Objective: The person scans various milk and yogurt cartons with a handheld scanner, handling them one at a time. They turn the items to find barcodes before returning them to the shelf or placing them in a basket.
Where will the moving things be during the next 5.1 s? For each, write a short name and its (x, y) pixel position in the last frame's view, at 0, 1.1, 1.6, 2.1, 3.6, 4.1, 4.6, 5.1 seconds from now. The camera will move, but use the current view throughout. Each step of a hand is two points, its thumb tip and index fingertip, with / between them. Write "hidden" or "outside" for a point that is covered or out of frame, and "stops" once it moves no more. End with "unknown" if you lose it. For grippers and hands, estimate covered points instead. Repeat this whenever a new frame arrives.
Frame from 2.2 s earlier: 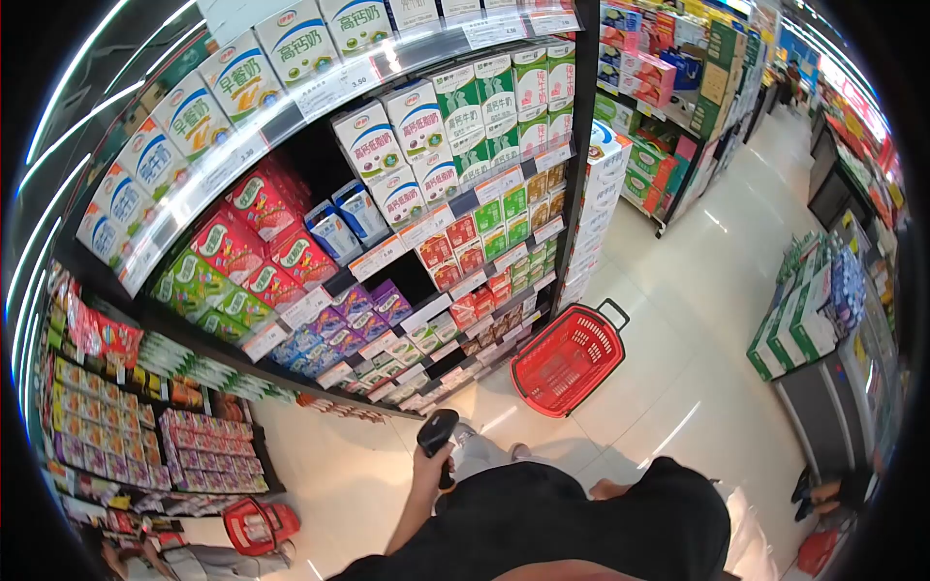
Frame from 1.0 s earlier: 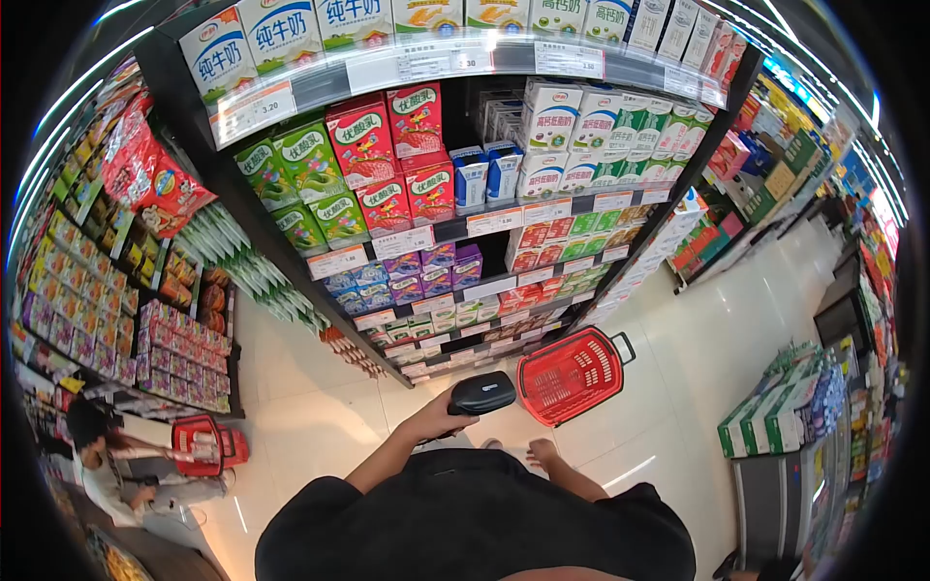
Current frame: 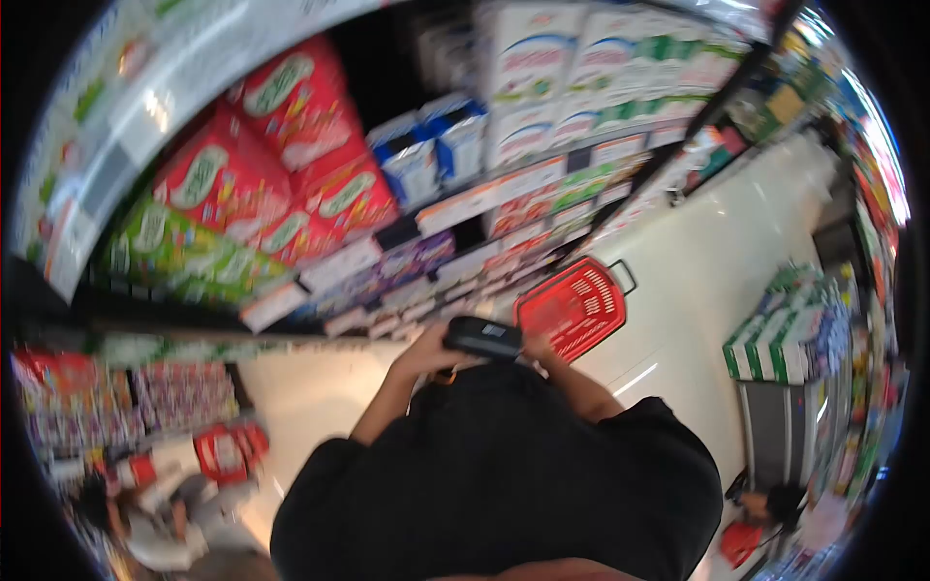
black handheld barcode scanner: (482, 338) (478, 328) (455, 322) (429, 312) (436, 313) (426, 310) stops
left hand: (470, 361)/(475, 328) (476, 351)/(472, 327) (457, 343)/(453, 328) (435, 333)/(437, 324) (445, 335)/(444, 323) (434, 329)/(433, 320) stops
right hand: (517, 343)/(519, 344) (489, 220)/(543, 197) (460, 251)/(458, 223) (479, 270)/(471, 262) (587, 479)/(547, 543) (458, 251)/(451, 220) (403, 256)/(408, 220) (409, 254)/(409, 226)

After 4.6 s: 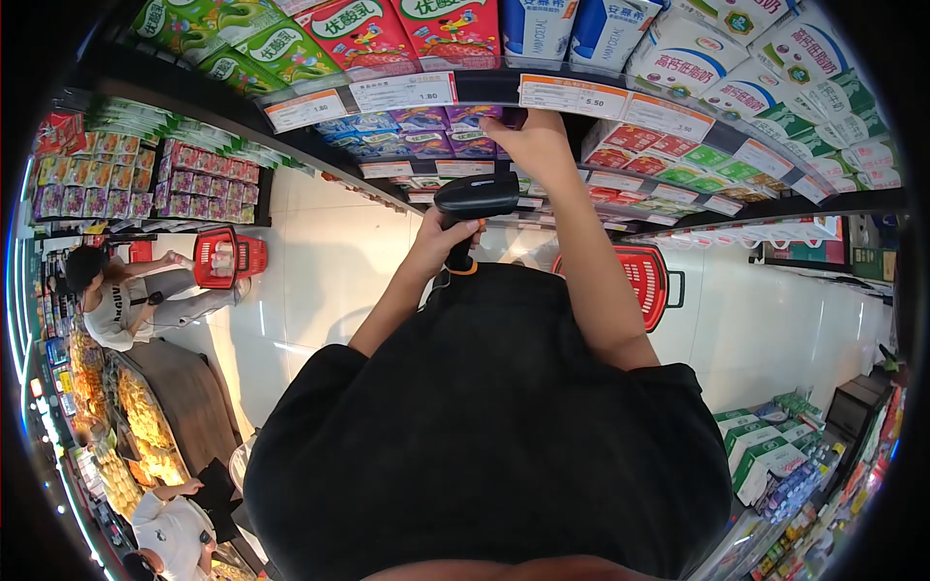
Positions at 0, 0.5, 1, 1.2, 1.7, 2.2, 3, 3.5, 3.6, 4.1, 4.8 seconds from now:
black handheld barcode scanner: (477, 196) (475, 196) (485, 197) (485, 196) (482, 198) (480, 199) (497, 198) (526, 260) (526, 259) (531, 263) (535, 264)
purple blueberry yogurt drink carton: (472, 118) (472, 118) (472, 118) (489, 121) (495, 123) (554, 154) (597, 209) (579, 193) (578, 193) (575, 186) (575, 184)
right hand: (483, 124)/(508, 92) (491, 125)/(507, 99) (494, 132)/(511, 100) (511, 130)/(525, 90) (518, 133)/(523, 97) (561, 176)/(566, 135) (603, 222)/(581, 186) (585, 223)/(593, 169) (578, 226)/(591, 168) (570, 223)/(597, 167) (569, 226)/(606, 171)

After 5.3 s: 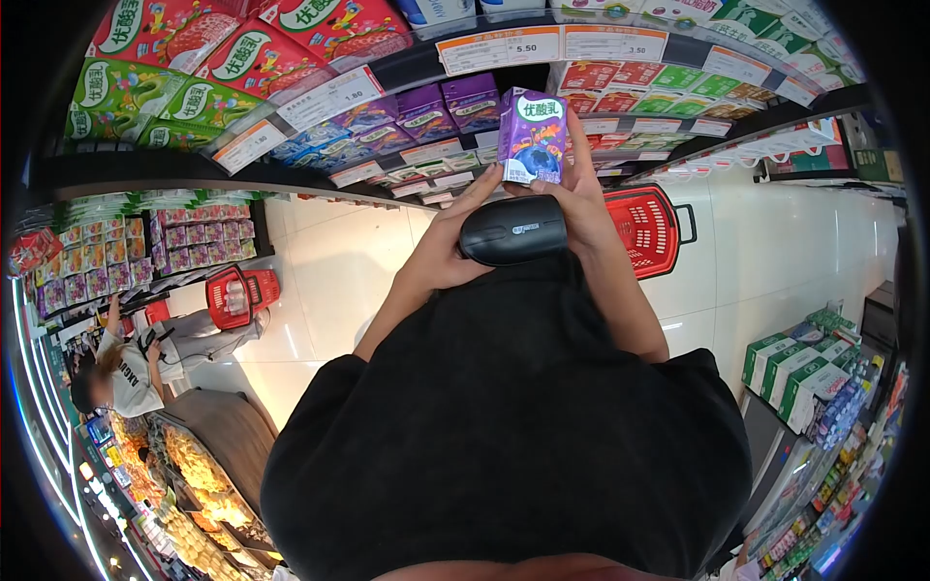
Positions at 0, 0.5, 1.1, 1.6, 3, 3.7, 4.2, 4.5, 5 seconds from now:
black handheld barcode scanner: (513, 231) (514, 242) (510, 246) (531, 255) (547, 257) (552, 277) stops
purple blueberry yogurt drink carton: (532, 138) (529, 138) (527, 141) (530, 133) (525, 151) (541, 143) (552, 148) stops
left hand: (502, 261)/(507, 191) (506, 266)/(515, 210) (504, 269)/(512, 224) (524, 281)/(520, 189) (527, 268)/(538, 237) (528, 283)/(544, 248) stops
right hand: (532, 184)/(567, 111) (521, 188)/(562, 111) (514, 193)/(556, 115) (521, 173)/(554, 116) (532, 181)/(535, 147) (548, 187)/(554, 162) (554, 184)/(583, 122) (541, 193)/(566, 118) (555, 196)/(581, 117)

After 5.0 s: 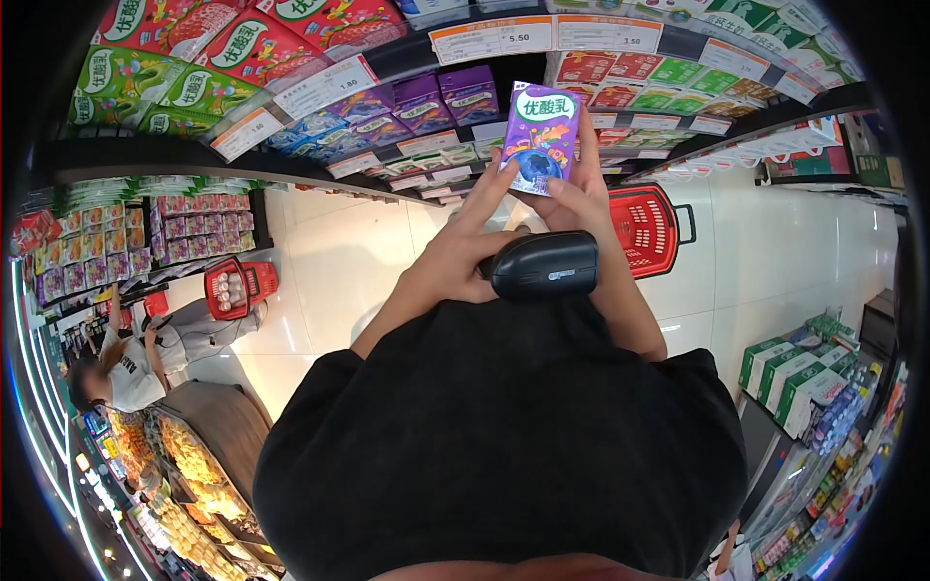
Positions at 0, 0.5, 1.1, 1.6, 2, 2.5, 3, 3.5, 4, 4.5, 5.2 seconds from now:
black handheld barcode scanner: (543, 266) (538, 255) (542, 245) (519, 232) (478, 179) (475, 180) (486, 217) (528, 259) (533, 262) (521, 242) (502, 201)
purple blueberry yogurt drink carton: (541, 139) (539, 139) (551, 142) (570, 145) (593, 149) (577, 144) (567, 146) (562, 151) (564, 151) (568, 153) (585, 153)
left hand: (515, 273)/(533, 239) (514, 270)/(529, 236) (516, 260)/(530, 226) (510, 260)/(521, 204) (481, 216)/(483, 183) (478, 215)/(479, 181) (485, 241)/(491, 188) (508, 278)/(524, 243) (511, 280)/(530, 248) (509, 267)/(525, 219) (497, 244)/(493, 171)
right hand: (547, 185)/(575, 109) (561, 180)/(556, 112) (563, 163)/(542, 131) (577, 137)/(562, 119) (619, 145)/(582, 133) (591, 150)/(566, 119) (576, 157)/(561, 131) (610, 143)/(569, 121) (599, 140)/(570, 119) (596, 145)/(567, 129) (573, 155)/(602, 129)

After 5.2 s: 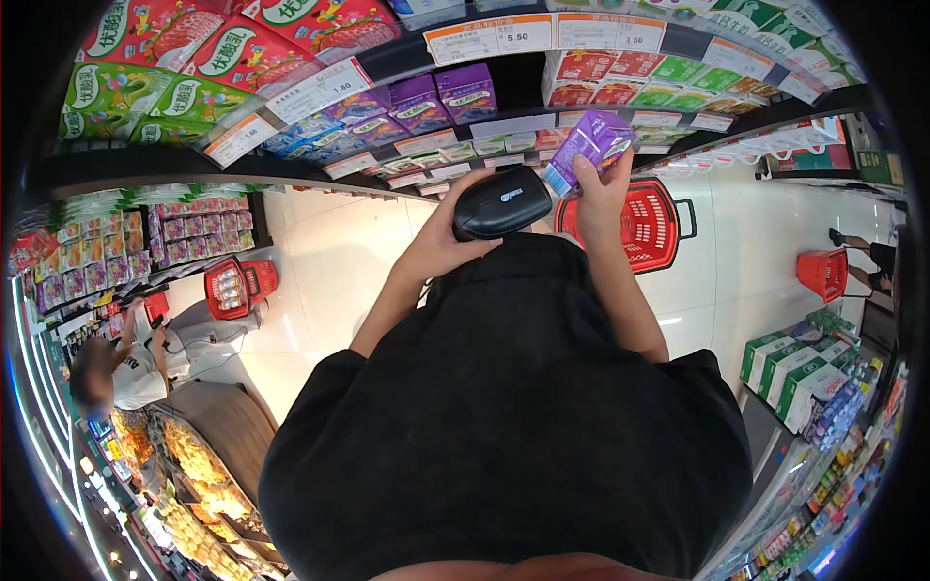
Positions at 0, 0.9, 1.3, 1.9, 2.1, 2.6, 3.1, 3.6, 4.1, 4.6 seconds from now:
black handheld barcode scanner: (501, 203) (501, 201) (427, 201) (415, 243) (393, 239) (385, 238) (417, 231) (410, 229) (404, 224) (412, 224)
purple blueberry yogurt drink carton: (586, 153) (582, 146) (554, 142) (500, 185) (453, 184) (473, 160) (496, 157) (495, 150) stops
left hand: (497, 246)/(492, 172) (497, 238)/(495, 167) (424, 240)/(423, 175) (410, 283)/(416, 236) (393, 280)/(393, 233) (388, 277)/(381, 229) (409, 273)/(417, 225) (411, 270)/(409, 217) (410, 258)/(398, 205) (412, 262)/(412, 218)
right hand: (573, 155)/(602, 128) (562, 148)/(604, 123) (547, 143)/(573, 117) (539, 181)/(476, 161) (463, 191)/(443, 164) (457, 174)/(460, 149) (465, 172)/(518, 129) (464, 173)/(515, 128) (467, 176)/(510, 132) (466, 171)/(508, 129)

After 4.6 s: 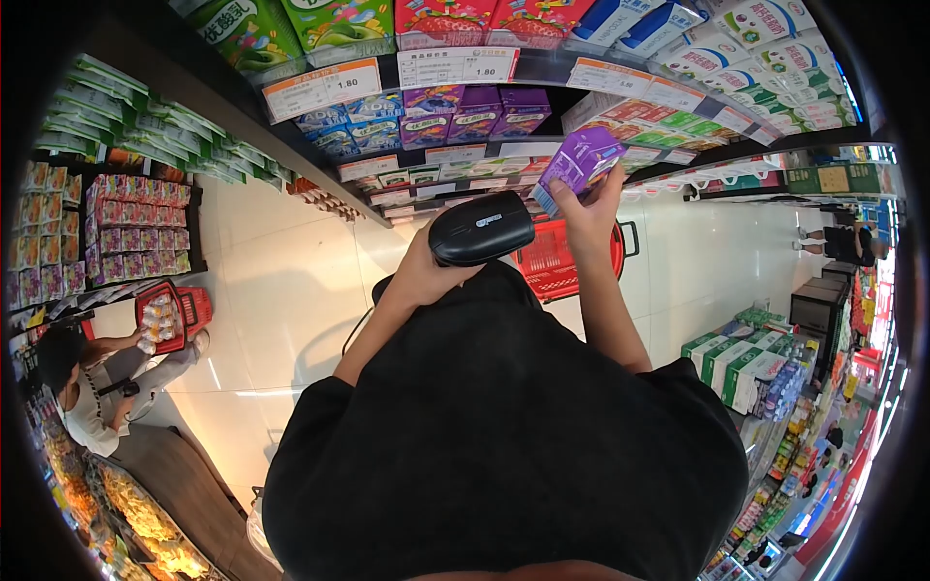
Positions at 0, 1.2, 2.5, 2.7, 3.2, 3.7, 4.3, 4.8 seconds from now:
black handheld barcode scanner: (481, 228) (483, 230) (483, 232) (482, 233) (479, 233) (480, 241) (478, 242) (489, 245)
purple blueberry yogurt drink carton: (577, 167) (574, 172) (570, 173) (570, 174) (567, 177) (555, 113) (494, 94) (495, 92)
left hand: (483, 266)/(478, 222) (480, 265)/(477, 216) (479, 271)/(478, 223) (477, 273)/(477, 226) (476, 274)/(476, 233) (476, 278)/(476, 239) (472, 280)/(472, 240) (482, 282)/(484, 239)
right hand: (555, 181)/(589, 152) (549, 186)/(585, 151) (544, 190)/(580, 155) (543, 191)/(580, 156) (542, 191)/(581, 157) (518, 129)/(583, 96) (473, 95)/(512, 54) (483, 89)/(516, 49)

